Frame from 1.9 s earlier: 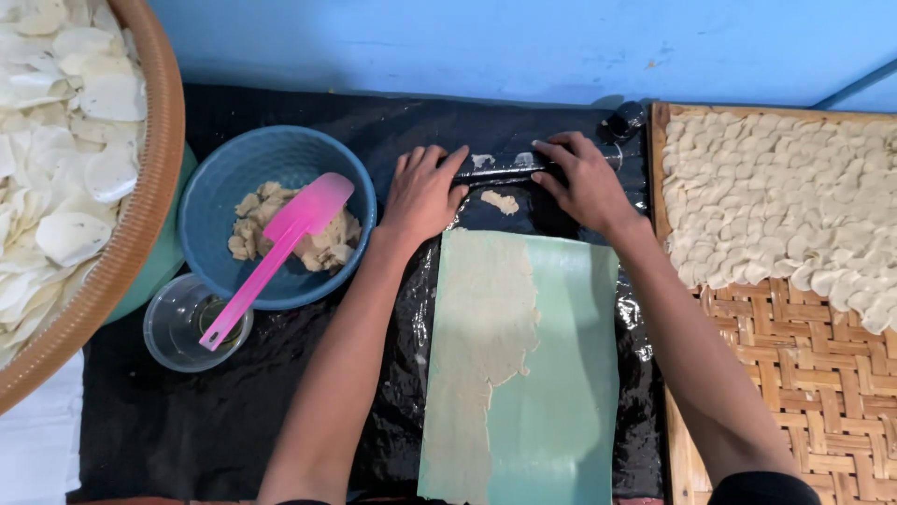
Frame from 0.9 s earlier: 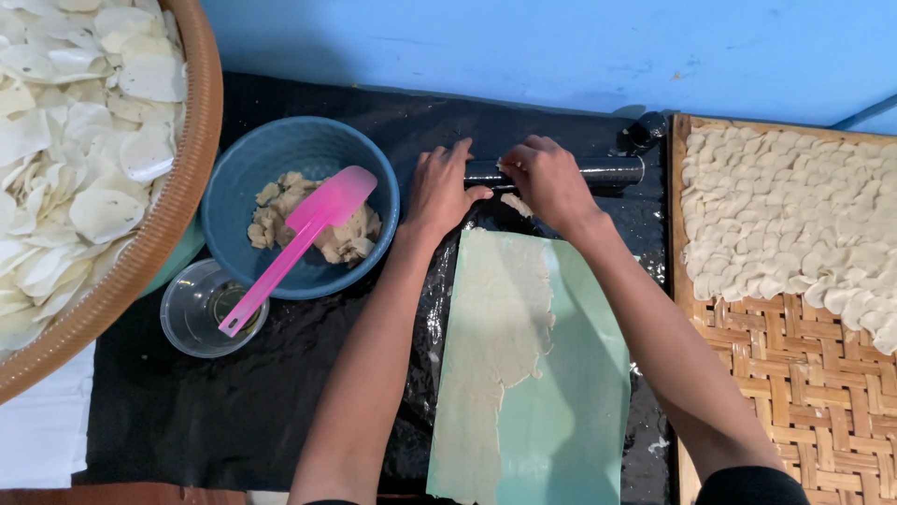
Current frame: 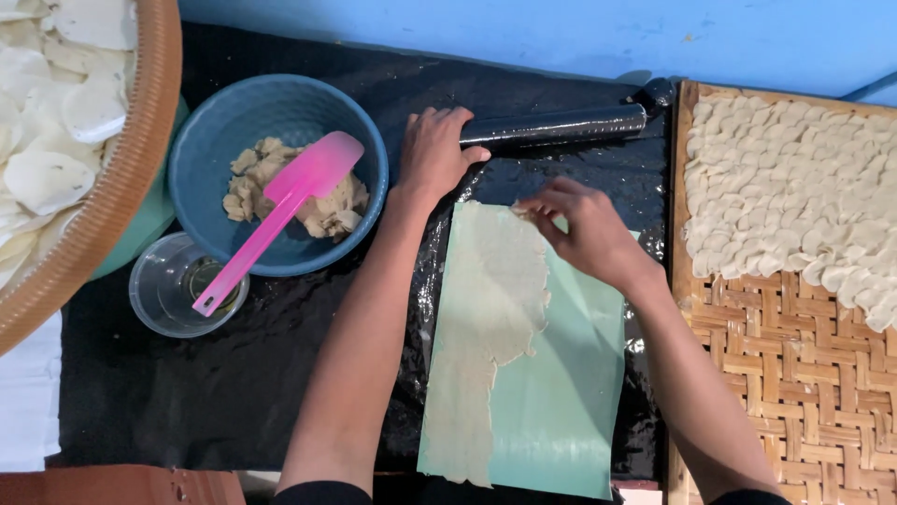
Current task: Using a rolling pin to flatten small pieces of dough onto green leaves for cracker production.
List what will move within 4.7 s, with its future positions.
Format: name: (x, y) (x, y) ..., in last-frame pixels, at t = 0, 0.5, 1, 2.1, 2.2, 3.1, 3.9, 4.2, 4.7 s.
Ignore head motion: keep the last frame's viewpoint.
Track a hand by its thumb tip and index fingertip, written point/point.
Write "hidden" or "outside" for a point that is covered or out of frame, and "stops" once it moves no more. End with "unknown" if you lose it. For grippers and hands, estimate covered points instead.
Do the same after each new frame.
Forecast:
black rolling pin: (533, 129) (533, 130) (534, 130) (533, 131) (533, 133) (519, 229) (531, 222) (522, 237) (525, 253)
small dough piece: (523, 210) (506, 218) (508, 232) (504, 230) (505, 231) hidden hidden hidden hidden
left hand: (486, 155)/(468, 117) (486, 156)/(470, 117) (487, 155)/(469, 118) (486, 156)/(470, 119) (490, 156)/(473, 122) (474, 254)/(473, 212) (479, 238)/(487, 192) (483, 253)/(481, 204) (489, 282)/(473, 222)
right hand: (536, 214)/(521, 203) (522, 222)/(509, 207) (521, 231)/(518, 218) (518, 253)/(512, 233) (524, 258)/(516, 234) (568, 214)/(580, 176) (582, 218)/(603, 179) (567, 215)/(581, 177) (571, 246)/(593, 201)

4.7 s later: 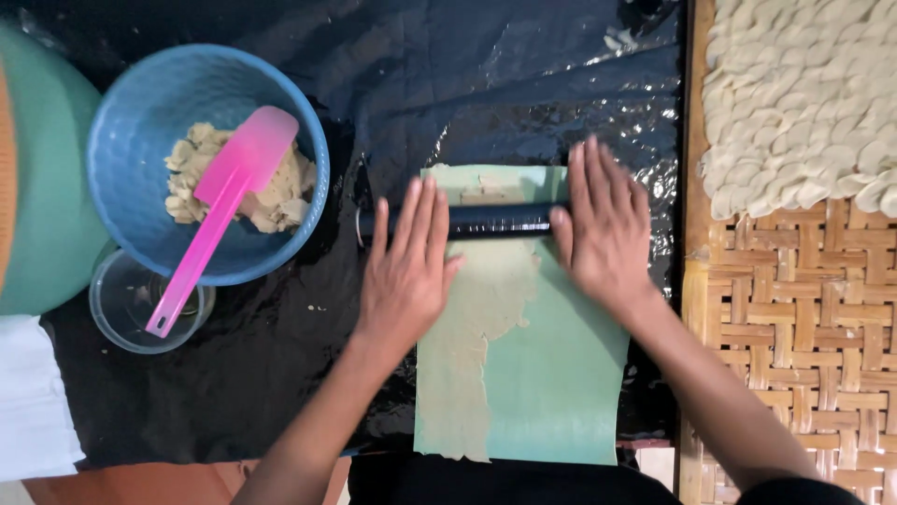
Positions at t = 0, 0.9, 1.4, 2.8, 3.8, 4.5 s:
black rolling pin: (505, 222) (504, 186) (505, 205) (506, 156) (499, 94) (497, 94)
left hand: (466, 259)/(439, 194) (477, 159)/(438, 102) (486, 203)/(445, 148) (469, 152)/(435, 97) (428, 55)/(412, 105) (417, 56)/(410, 109)
right hand: (559, 206)/(582, 148) (551, 132)/(558, 76) (537, 196)/(552, 139) (545, 89)/(556, 53) (547, 125)/(545, 85) (499, 142)/(485, 123)

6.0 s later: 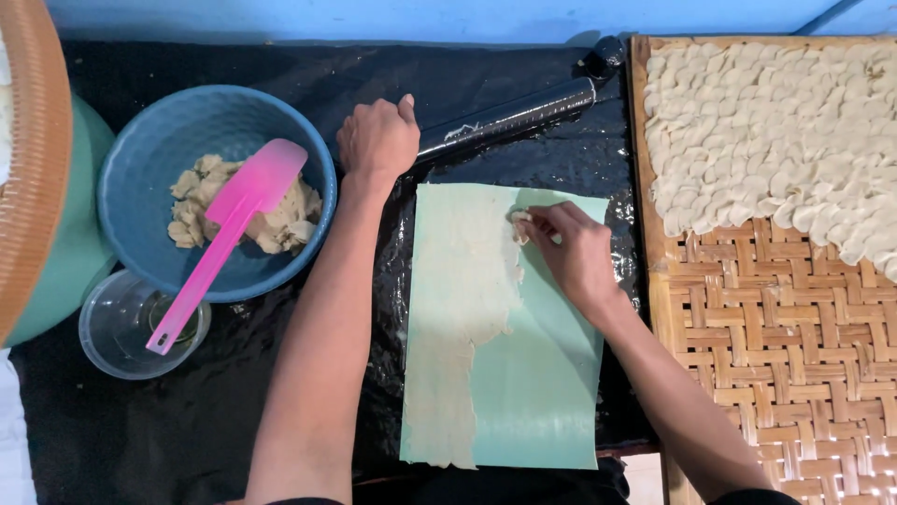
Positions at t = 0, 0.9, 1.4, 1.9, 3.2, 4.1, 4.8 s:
black rolling pin: (474, 129) (473, 128) (481, 134) (483, 146) (503, 218) (501, 243) (505, 281)
left hand: (408, 99)/(396, 139) (408, 98)/(395, 139) (448, 108)/(420, 121) (471, 175)/(448, 136) (485, 255)/(460, 211) (494, 296)/(481, 230) (498, 302)/(501, 262)
right hand: (527, 228)/(530, 210) (536, 238)/(542, 225) (535, 230)/(546, 220) (570, 217)/(575, 227) (566, 259)/(570, 247) (560, 248)/(584, 199) (567, 289)/(581, 248)

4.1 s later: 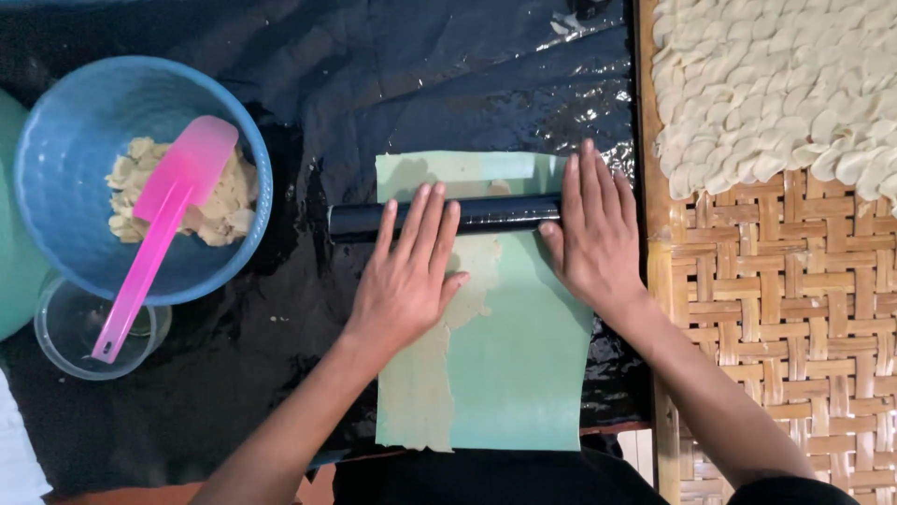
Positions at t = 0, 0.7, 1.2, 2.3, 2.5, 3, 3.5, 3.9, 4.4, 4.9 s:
black rolling pin: (476, 216) (481, 261) (471, 221) (472, 178) (464, 178) (474, 205) (478, 210) (467, 167) (470, 164) (471, 192)
left hand: (469, 276)/(450, 204) (474, 284)/(474, 241) (496, 223)/(449, 165) (472, 124)/(425, 67) (444, 151)/(426, 127) (458, 224)/(443, 182) (464, 235)/(446, 185) (460, 132)/(409, 75) (458, 195)/(445, 140) (480, 188)/(435, 128)
right hand: (546, 219)/(574, 158) (553, 267)/(568, 219) (524, 177)/(531, 115) (508, 112)/(508, 61) (507, 95)/(513, 40) (517, 162)/(535, 109) (545, 209)/(546, 159) (515, 101)/(513, 54) (550, 98)/(554, 65) (529, 155)/(539, 100)

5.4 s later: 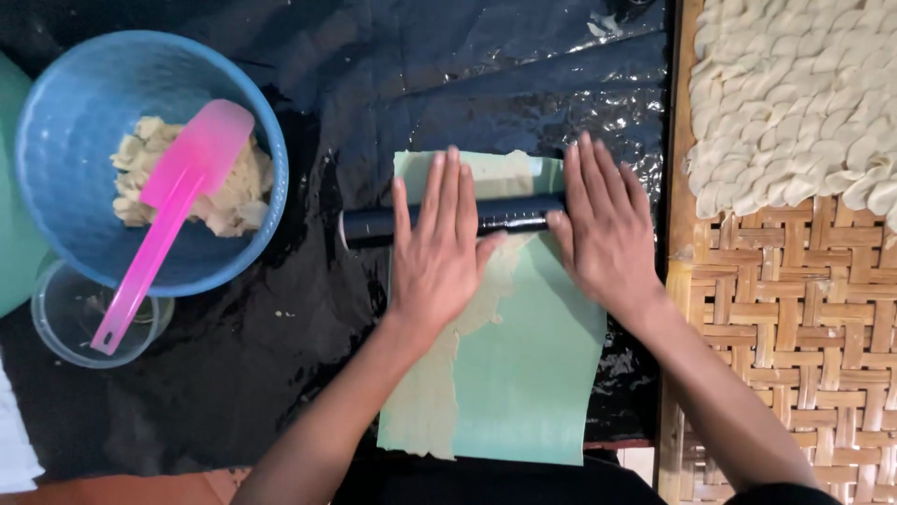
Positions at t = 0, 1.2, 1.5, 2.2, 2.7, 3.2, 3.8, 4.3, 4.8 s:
black rolling pin: (491, 216) (468, 101) (465, 97) (464, 94) (464, 96) (465, 95) (466, 93) (443, 18) (498, 161)
green leaf with flattened dough: (495, 309) (495, 309) (495, 309) (495, 309) (495, 309) (495, 309) (499, 311) (513, 267) (494, 290)
small dough piece: hidden hidden hidden (448, 196) (478, 324) (500, 320) (497, 352) (497, 352) hidden
left hand: (505, 241)/(462, 170) (439, 76)/(404, 87) (428, 58)/(398, 87) (426, 58)/(397, 89) (426, 57)/(398, 86) (427, 57)/(398, 86) (450, 76)/(403, 88) (436, 84)/(394, 33) (455, 197)/(452, 142)
right hand: (550, 211)/(575, 147) (581, 108)/(588, 108) (515, 137)/(522, 130) (504, 123)/(507, 112) (546, 207)/(543, 185) (553, 204)/(554, 187) (585, 176)/(589, 157) (584, 103)/(589, 94) (736, 76)/(711, 54)

